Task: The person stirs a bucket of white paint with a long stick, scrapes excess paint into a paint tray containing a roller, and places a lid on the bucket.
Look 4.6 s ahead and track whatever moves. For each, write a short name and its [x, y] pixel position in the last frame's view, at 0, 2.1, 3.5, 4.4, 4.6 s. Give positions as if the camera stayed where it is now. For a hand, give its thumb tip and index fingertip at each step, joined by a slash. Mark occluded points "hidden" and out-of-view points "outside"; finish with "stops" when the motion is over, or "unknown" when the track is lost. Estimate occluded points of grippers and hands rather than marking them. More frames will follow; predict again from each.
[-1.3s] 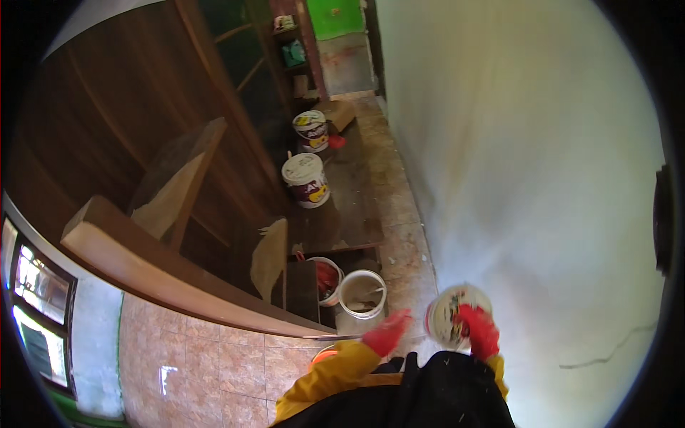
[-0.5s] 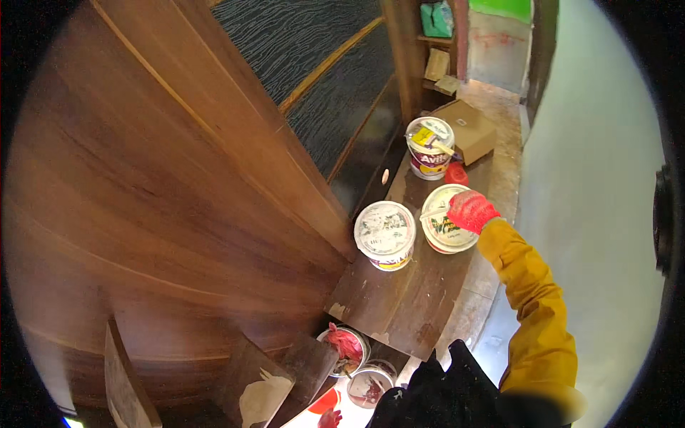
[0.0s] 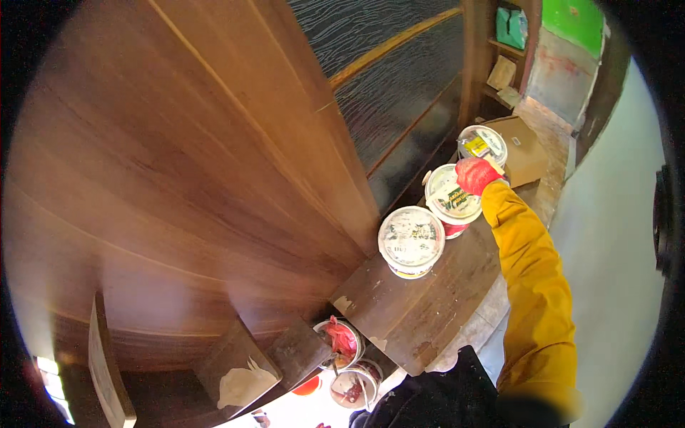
white lidded paint bucket with red label: [454, 199] [457, 202] [451, 192] [457, 194] [443, 217]
left hand: [347, 406]/[347, 405] outside outside outside outside
right hand: [460, 179]/[463, 177] [465, 177]/[468, 170] [431, 179]/[440, 155] [444, 186]/[443, 173] [413, 265]/[415, 249]

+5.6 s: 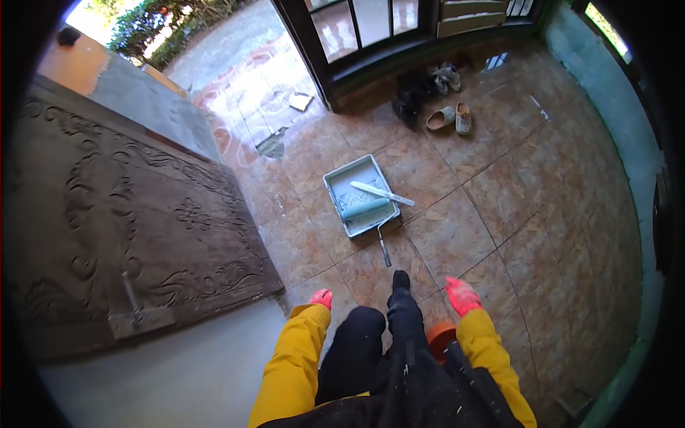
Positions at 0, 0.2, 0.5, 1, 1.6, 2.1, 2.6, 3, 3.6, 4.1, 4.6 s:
long paint-covered stirring stick: [382, 193] [382, 193] [382, 193] [377, 188] [363, 200] [358, 209] [353, 212] [360, 202] [369, 199] [354, 207] [363, 202]
left hand: [329, 292]/[328, 291] [345, 254]/[341, 254] [345, 230]/[341, 230] [341, 200]/[339, 203] [342, 212]/[342, 218] [342, 221]/[343, 227] [340, 222]/[340, 225] [340, 220]/[339, 222] [338, 217]/[334, 216] stops
right hand: [448, 288]/[449, 280] [424, 233]/[424, 225] [404, 212]/[404, 196] [407, 202]/[403, 194] [391, 215]/[387, 205] [391, 227]/[386, 217] [386, 229]/[381, 218] [389, 219]/[383, 209] [400, 218]/[396, 207] [383, 225]/[378, 214] [395, 220]/[389, 209]

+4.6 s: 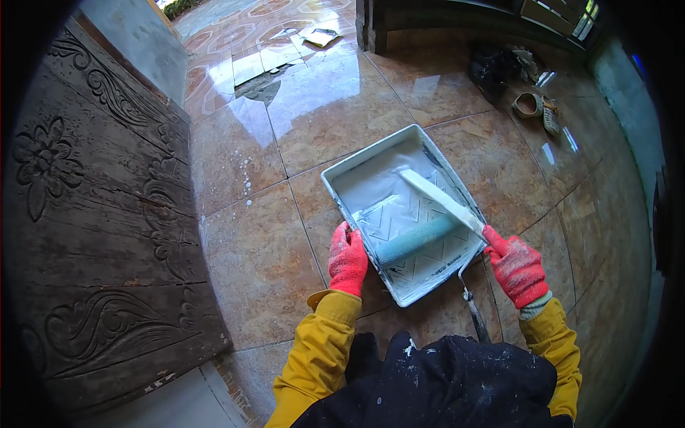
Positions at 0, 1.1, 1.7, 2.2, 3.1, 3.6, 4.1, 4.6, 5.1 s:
long paint-covered stirring stick: [445, 202] [428, 209] [387, 209] [386, 210] [386, 219] [384, 211] [401, 214] [431, 204] [437, 204]
rectangular paint tray: [406, 215] [396, 212] stops
left hand: [357, 231]/[347, 223] [342, 217]/[335, 211] [333, 219]/[329, 212] [335, 220]/[328, 214] [327, 207]/[320, 203] stops
right hand: [493, 255]/[487, 230] [484, 262]/[476, 237] [442, 250]/[433, 227] [441, 256]/[434, 231] [446, 266]/[435, 240] [441, 257]/[432, 231] [458, 263]/[450, 236] [483, 258]/[476, 231] [488, 262]/[484, 235]

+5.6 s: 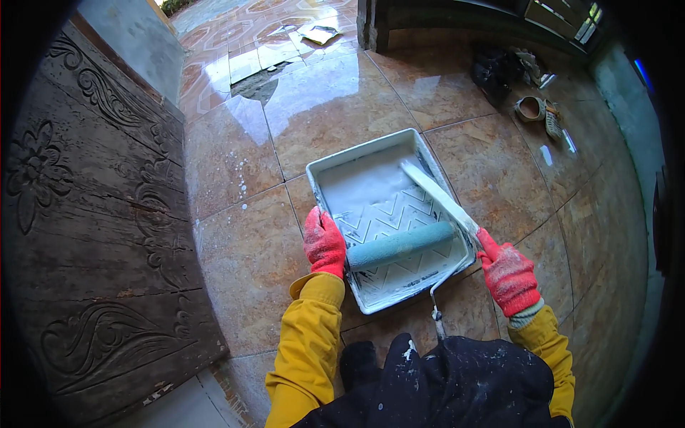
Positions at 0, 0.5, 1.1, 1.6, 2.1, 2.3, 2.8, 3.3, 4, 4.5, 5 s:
long paint-covered stirring stick: [443, 199] [442, 202] [433, 215] [426, 212] [419, 206] [408, 226] [417, 223] [409, 229] [405, 219] [396, 228] [439, 194]
right hand: [486, 260]/[484, 232] [487, 266]/[485, 238] [484, 276]/[480, 248] [482, 269]/[470, 242] [477, 265]/[467, 238] [471, 282]/[462, 254] [477, 280]/[468, 251] [472, 283]/[462, 255] [462, 273]/[454, 246] [456, 283]/[447, 256] [488, 250]/[480, 222]

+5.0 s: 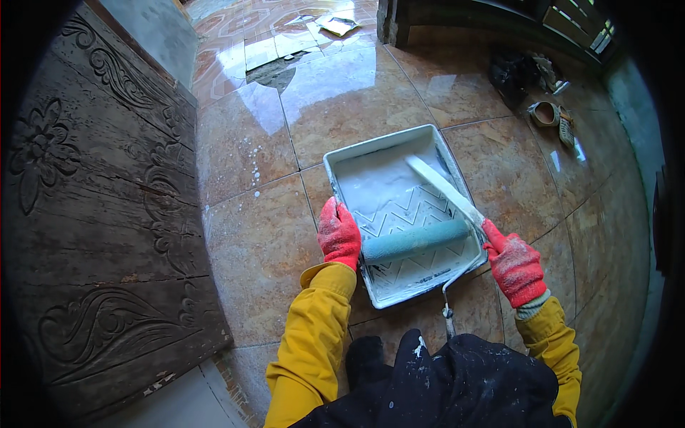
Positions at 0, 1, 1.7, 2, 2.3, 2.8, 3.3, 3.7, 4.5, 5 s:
long paint-covered stirring stick: [448, 193] [450, 194] [430, 202] [389, 223] [417, 212] [391, 223] [424, 217] [430, 208] [424, 194] [420, 198]
rectangular paint tray: [405, 214] [402, 215] [397, 215] [387, 212] [379, 212] stops
light blue paint roller: [414, 240] [414, 240] [414, 240] [414, 240] [414, 240] [414, 240] [394, 237] [393, 229] [371, 195] [373, 201]
left hand: [341, 204]/[333, 198] [340, 203]/[332, 198] [332, 210]/[324, 205] [322, 216]/[313, 213] [312, 218]/[304, 214] [423, 290]/[410, 278] [447, 269]/[438, 261] [444, 261]/[438, 255] [424, 220]/[420, 214] [437, 239]/[416, 227]
right hand: [494, 250]/[487, 222] [487, 255]/[487, 227] [472, 260]/[469, 231] [443, 276]/[437, 248] [472, 266]/[463, 240] [451, 269]/[443, 242] [487, 261]/[473, 276] [492, 255]/[477, 264] [482, 237]/[470, 255] [472, 245]/[462, 259]

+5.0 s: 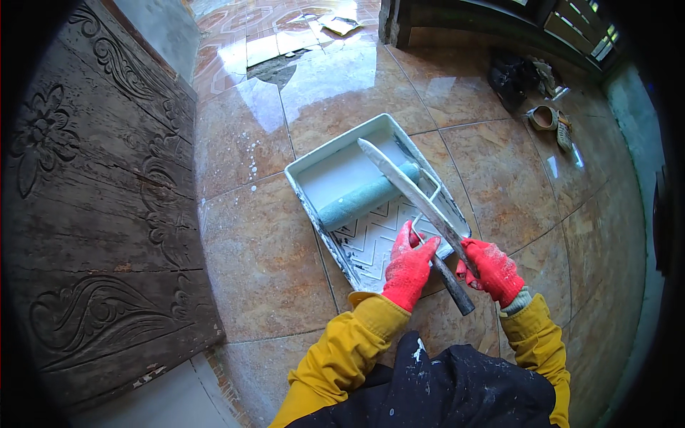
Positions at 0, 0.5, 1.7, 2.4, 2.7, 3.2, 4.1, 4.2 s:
long paint-covered stirring stick: [417, 196] [410, 194] [416, 205] [453, 245] [395, 220] [384, 220] [399, 201] [392, 199]
light blue paint roller: [370, 196] [372, 202] [373, 206] stops
left hand: [433, 237]/[412, 226] [434, 253]/[445, 258] [423, 257]/[445, 272] [424, 256]/[444, 272] [420, 259]/[443, 272] stops
right hand: [468, 243]/[458, 257] [460, 248]/[449, 242] [461, 271]/[458, 246] [510, 324]/[511, 307] [457, 289]/[467, 273] [446, 280]/[440, 255] [474, 276]/[464, 247] [460, 270]/[451, 240]

